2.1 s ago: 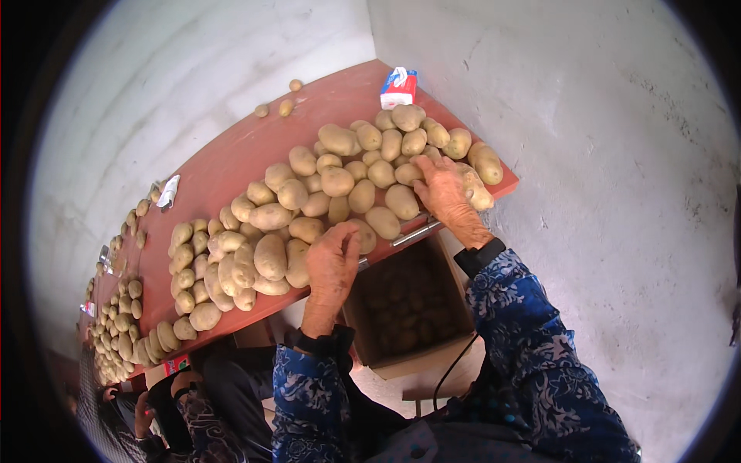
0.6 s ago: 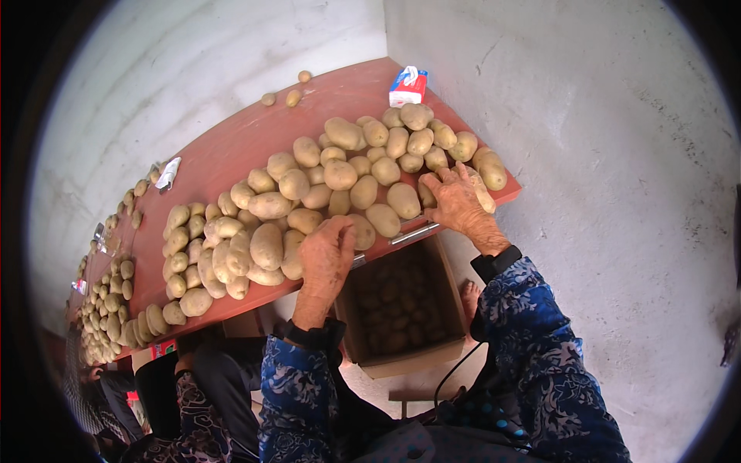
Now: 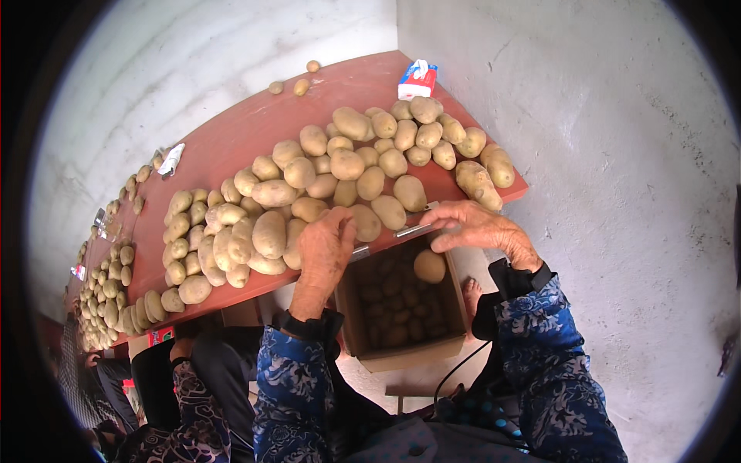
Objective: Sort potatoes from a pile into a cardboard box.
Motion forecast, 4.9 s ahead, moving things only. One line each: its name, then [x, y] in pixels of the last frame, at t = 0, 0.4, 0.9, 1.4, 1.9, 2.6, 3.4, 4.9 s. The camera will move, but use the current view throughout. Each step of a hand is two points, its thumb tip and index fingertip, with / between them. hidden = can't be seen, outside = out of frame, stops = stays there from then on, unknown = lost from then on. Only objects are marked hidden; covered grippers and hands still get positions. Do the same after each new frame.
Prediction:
oval potato: [410, 192] [403, 185] [405, 196] [428, 258] hidden hidden hidden hidden
oval potato: [388, 212] [388, 212] [388, 212] [388, 212] [384, 211] [406, 261] hidden hidden
oval potato: hidden hidden hidden hidden [335, 231] hidden hidden [381, 287]
left hand: [352, 224]/[350, 217] [367, 223]/[363, 216] [361, 226]/[360, 216] [346, 222]/[342, 212] [312, 204]/[311, 198] [369, 244]/[373, 208] [369, 236]/[375, 215] [381, 295]/[383, 273]
right hand: [437, 248]/[427, 227] [406, 209]/[396, 182] [409, 213]/[401, 187] [427, 256]/[418, 236] [395, 232]/[391, 208] [406, 250]/[406, 243] [410, 232]/[404, 220] [398, 182]/[397, 177]

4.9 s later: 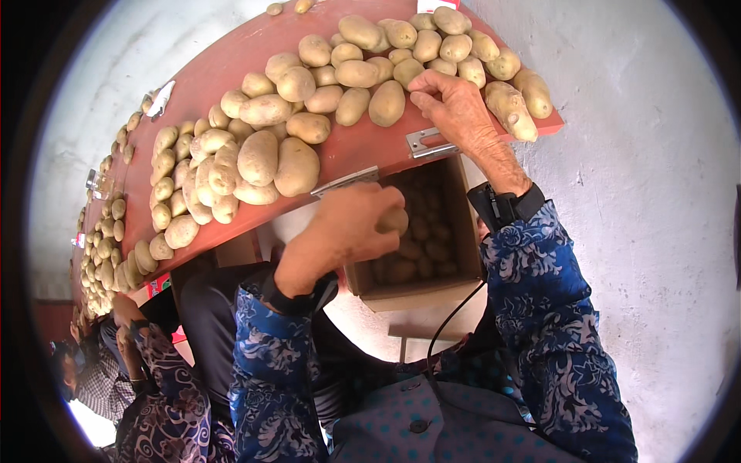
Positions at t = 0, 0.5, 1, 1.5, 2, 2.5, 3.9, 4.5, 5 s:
oval potato: [387, 103] [386, 103] [387, 108] [410, 191] hidden hidden hidden hidden hidden
large oblong potato: [258, 157] [258, 157] [258, 157] [260, 154] [265, 155] [290, 129] hidden hidden hidden
large broad potato: [296, 167] [296, 167] [296, 167] [296, 167] [296, 167] [296, 167] [304, 161] [304, 152] [395, 207]
left hand: [390, 230]/[395, 203] [397, 228]/[395, 205] [391, 207]/[390, 188] [266, 169]/[262, 141] [260, 178]/[264, 138] [291, 161]/[266, 123] [327, 176]/[300, 139] [312, 165]/[297, 123] [355, 179]/[350, 166]
right hand: [417, 95]/[415, 90] [395, 125]/[396, 96] [385, 125]/[384, 108] [413, 193]/[398, 175] [399, 184]/[397, 176] [377, 157]/[374, 152] [381, 219]/[364, 195] [373, 162]/[365, 151] [376, 204]/[365, 183]

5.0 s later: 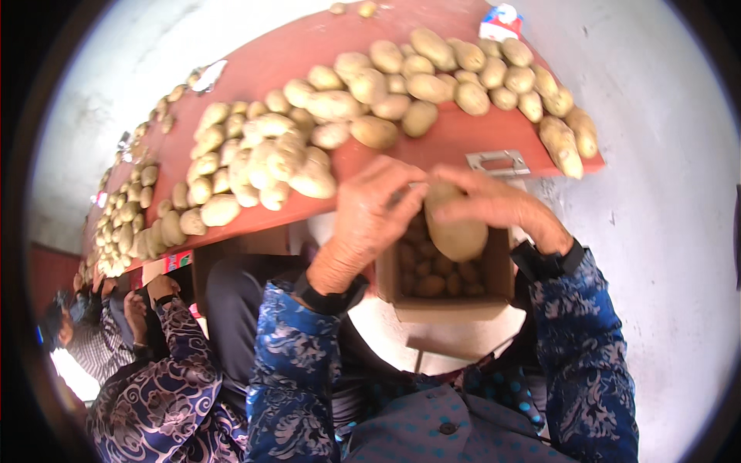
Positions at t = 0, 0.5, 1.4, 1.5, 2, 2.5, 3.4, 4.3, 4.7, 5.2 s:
pale oblong potato: [285, 156] [271, 163] [395, 153] [418, 163] [444, 206] [476, 247] hidden hidden hidden hidden
pale oblong potato: [262, 166] [262, 166] [262, 166] [262, 166] [262, 166] [265, 163] [272, 158] [275, 158] [278, 158] [406, 185]
left hand: [423, 189]/[420, 176] [329, 151]/[316, 126] [409, 171]/[398, 132] [432, 173]/[420, 136] [419, 178]/[426, 166] [324, 127]/[330, 119] [273, 153]/[250, 131] [294, 165]/[267, 138] [293, 165]/[263, 140] [408, 210]/[418, 158]
right hand: [439, 217]/[426, 195] [444, 227]/[429, 202] [433, 193]/[421, 162] [432, 192]/[418, 153] [440, 210]/[429, 187] [471, 244]/[460, 227] [458, 239]/[450, 223] [466, 236]/[458, 218] [464, 237]/[455, 219] [459, 242]/[448, 225]

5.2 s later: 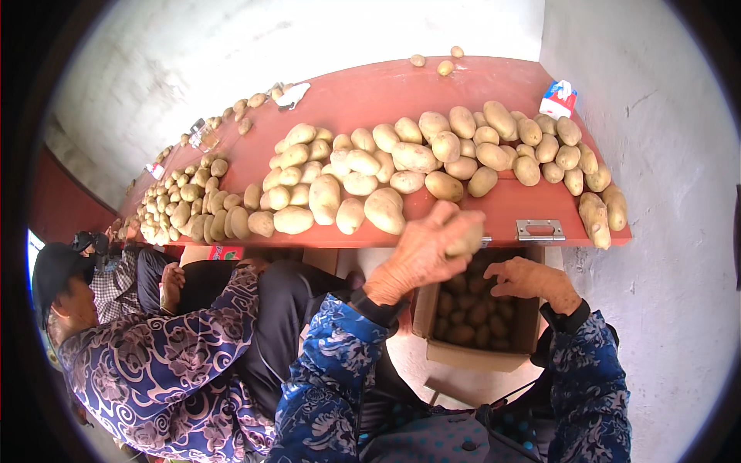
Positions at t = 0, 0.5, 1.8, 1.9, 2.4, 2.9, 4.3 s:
pale oblong potato: [464, 237] [482, 235] hidden hidden hidden hidden hidden
left hand: [461, 258]/[478, 217] [492, 262]/[490, 205] [464, 221]/[463, 215] [460, 213]/[461, 208] [404, 165]/[390, 146] [457, 169]/[449, 126] [447, 197]/[459, 179]
right hand: [496, 293]/[489, 278] [494, 243]/[479, 230] [488, 303]/[481, 283] [486, 304]/[479, 284] [470, 302]/[464, 280] [466, 288]/[458, 269] [526, 195]/[520, 192]

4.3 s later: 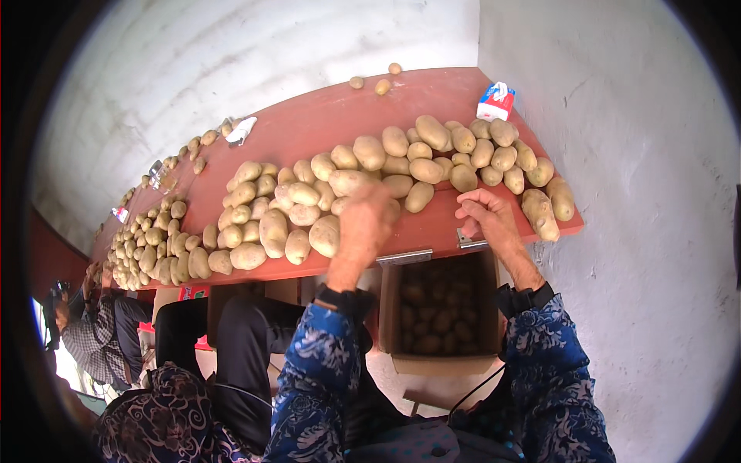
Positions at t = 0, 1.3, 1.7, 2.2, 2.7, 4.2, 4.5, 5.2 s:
long pale potato: [352, 183] [453, 293] hidden hidden hidden hidden hidden hidden
small round potato: [463, 177] [463, 177] [463, 177] [453, 184] [456, 198] hidden hidden hidden
left hand: [388, 217]/[397, 198] [447, 307]/[460, 283] [449, 287]/[454, 267] [437, 267]/[440, 248] [425, 248]/[424, 233] [442, 247]/[442, 233] [443, 244]/[442, 231] [452, 238]/[447, 237]
right hand: [466, 203]/[460, 201] [508, 171]/[502, 169] [479, 185]/[479, 172] [456, 196]/[454, 176] [455, 208]/[462, 188] [501, 136]/[508, 114] [495, 142]/[500, 118] [509, 192]/[503, 172]

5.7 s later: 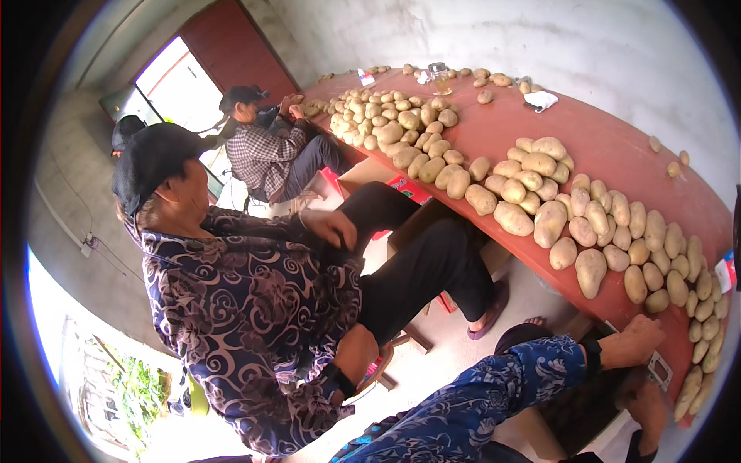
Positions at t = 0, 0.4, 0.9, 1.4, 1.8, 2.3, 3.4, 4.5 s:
small oval potato: [711, 326] [711, 326] [711, 326] [711, 326] [708, 324] [705, 322] [627, 369] hidden
left hand: [648, 350]/[650, 344] [648, 356]/[653, 344] [645, 357]/[647, 352] [643, 355]/[649, 345] [640, 359]/[645, 351] [641, 360]/[645, 353] [625, 377]/[640, 356] [614, 385]/[623, 372]
right hand: [629, 402]/[631, 391] [647, 378]/[648, 372] [649, 367]/[652, 360] [672, 342]/[671, 339] [704, 329]/[713, 321] [695, 328]/[705, 315] [652, 358]/[645, 363] [690, 357]/[701, 347]

